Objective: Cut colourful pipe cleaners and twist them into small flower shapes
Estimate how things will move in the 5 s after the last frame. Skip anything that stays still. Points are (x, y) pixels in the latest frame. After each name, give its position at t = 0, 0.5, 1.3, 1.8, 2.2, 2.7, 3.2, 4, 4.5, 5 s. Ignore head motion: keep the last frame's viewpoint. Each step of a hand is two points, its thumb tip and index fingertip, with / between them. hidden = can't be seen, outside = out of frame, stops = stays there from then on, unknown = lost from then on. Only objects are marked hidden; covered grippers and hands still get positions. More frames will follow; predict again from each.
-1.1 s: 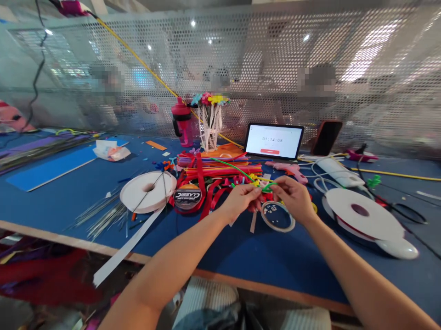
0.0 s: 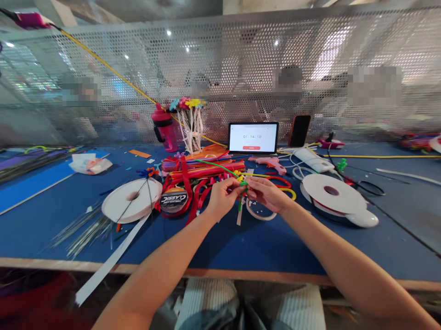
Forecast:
left hand: (248, 188)/(243, 191) (244, 187)/(243, 189) (242, 188)/(242, 192) (238, 182)/(236, 187) (239, 186)/(239, 189) (238, 188)/(239, 191) (244, 184)/(241, 189) (250, 189)/(248, 196) (246, 184)/(242, 190) (246, 186)/(244, 192)
right hand: (248, 181)/(249, 187) (244, 184)/(250, 191) (244, 187)/(249, 192) (242, 190)/(242, 186) (243, 193)/(242, 192) (243, 193)/(245, 196) (245, 188)/(248, 188) stops

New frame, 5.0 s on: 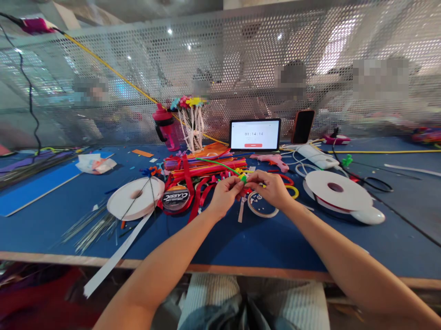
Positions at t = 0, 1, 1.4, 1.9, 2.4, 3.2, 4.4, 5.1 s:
green pipe cleaner: (228, 169) (230, 168) (230, 168) (230, 168) (229, 168) (225, 165) (229, 168) (243, 176)
red and yellow handled scissors: (287, 184) (287, 184) (287, 184) (287, 184) (287, 184) (287, 184) (287, 184) (268, 184)
small green pipe cleaner flower: hidden hidden hidden hidden hidden (239, 176) (229, 177) (217, 172)
left hand: (247, 183)/(245, 189) (249, 188)/(248, 190) (248, 184)/(247, 188) (247, 185)/(244, 190) (249, 187)/(245, 194) (244, 184)/(239, 182) (236, 178)/(234, 176) (219, 168)/(218, 170)
right hand: (248, 183)/(248, 184) (249, 176)/(254, 188) (251, 178)/(254, 187) (252, 182)/(251, 183) (249, 185)/(248, 186) (249, 179)/(247, 181) (262, 175)/(260, 171) unknown

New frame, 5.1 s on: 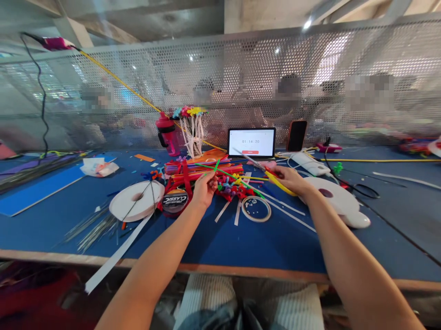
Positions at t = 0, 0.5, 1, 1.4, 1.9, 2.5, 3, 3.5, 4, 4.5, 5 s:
green pipe cleaner: (238, 181) (231, 178) (226, 165) (225, 167) (226, 168) (228, 174) (232, 176) (238, 179) (239, 173) (204, 192) (205, 198)
red and yellow handled scissors: (260, 186) (248, 187) (249, 184) (247, 186) (247, 187) (249, 184) (262, 186) (277, 187) stops
small green pipe cleaner flower: (214, 176) (214, 171) (214, 169) (212, 173) (212, 175) (213, 174) (204, 175) (219, 181) stops
left hand: (216, 173)/(215, 174) (217, 173)/(215, 174) (219, 175)/(218, 171) (221, 174)/(220, 175) (222, 175)/(221, 175) (222, 175)/(222, 175) (213, 175)/(214, 171) (217, 186)/(224, 179) (222, 181)/(231, 176) (232, 187)/(239, 174) (238, 193)/(238, 189)

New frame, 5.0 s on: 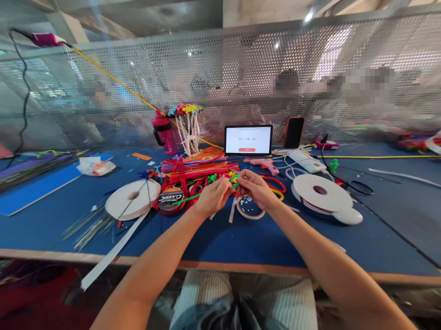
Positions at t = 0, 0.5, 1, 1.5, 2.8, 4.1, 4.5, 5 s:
green pipe cleaner: (198, 196) (202, 203) (225, 183) (228, 184) (232, 182) (235, 189) (199, 194) (228, 189)
left hand: (231, 192)/(231, 188) (229, 183)/(226, 186) (231, 184)/(227, 185) (233, 184)/(228, 190) (233, 183)/(231, 189) (231, 194)/(232, 195) (231, 198)/(234, 199) (234, 185)/(231, 195)
right hand: (238, 179)/(240, 181) (233, 188)/(235, 187) (234, 186)/(237, 189) (237, 180)/(238, 187) (239, 178)/(240, 185) (241, 176)/(236, 195) (233, 186)/(242, 197) (238, 193)/(234, 194)

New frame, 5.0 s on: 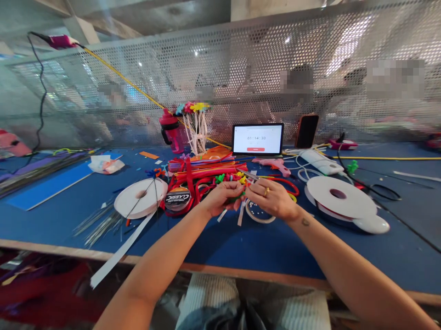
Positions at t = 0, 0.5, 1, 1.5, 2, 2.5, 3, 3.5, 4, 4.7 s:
green pipe cleaner: (238, 191) (203, 200) (203, 194) (203, 193) (202, 190) (248, 186) (240, 187) (248, 180) (245, 179) (241, 186)
left hand: (245, 187)/(241, 197) (243, 187)/(240, 197) (241, 193)/(242, 197) (243, 194)/(242, 198) (239, 191)/(241, 193) (242, 186)/(240, 194) (243, 186)/(240, 194) (247, 186)/(244, 193) (246, 185)/(246, 185) (249, 191)/(248, 193)
right hand: (249, 195)/(244, 197) (247, 188)/(245, 191) (244, 186)/(246, 196) (248, 181)/(244, 192) (244, 184)/(246, 193) (250, 191)/(246, 187) (250, 185)/(247, 188) (255, 172)/(256, 181) (253, 175)/(251, 183) (250, 185)/(254, 189)

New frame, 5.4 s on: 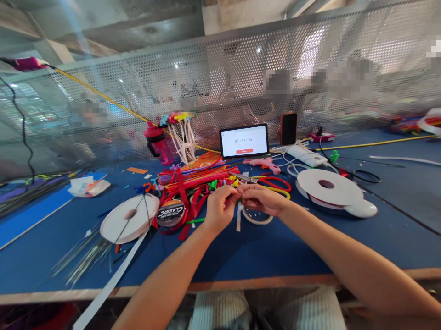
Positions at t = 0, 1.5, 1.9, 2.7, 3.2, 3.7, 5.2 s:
green pipe cleaner: (200, 220) (239, 196) (240, 188) (245, 194) (237, 187) (237, 186) (225, 181)
right hand: (241, 196)/(246, 197) (240, 195)/(240, 196) (244, 185)/(241, 186) (242, 188)/(242, 192) (242, 191)/(242, 187) (242, 186)/(240, 185) (239, 194)/(240, 196)

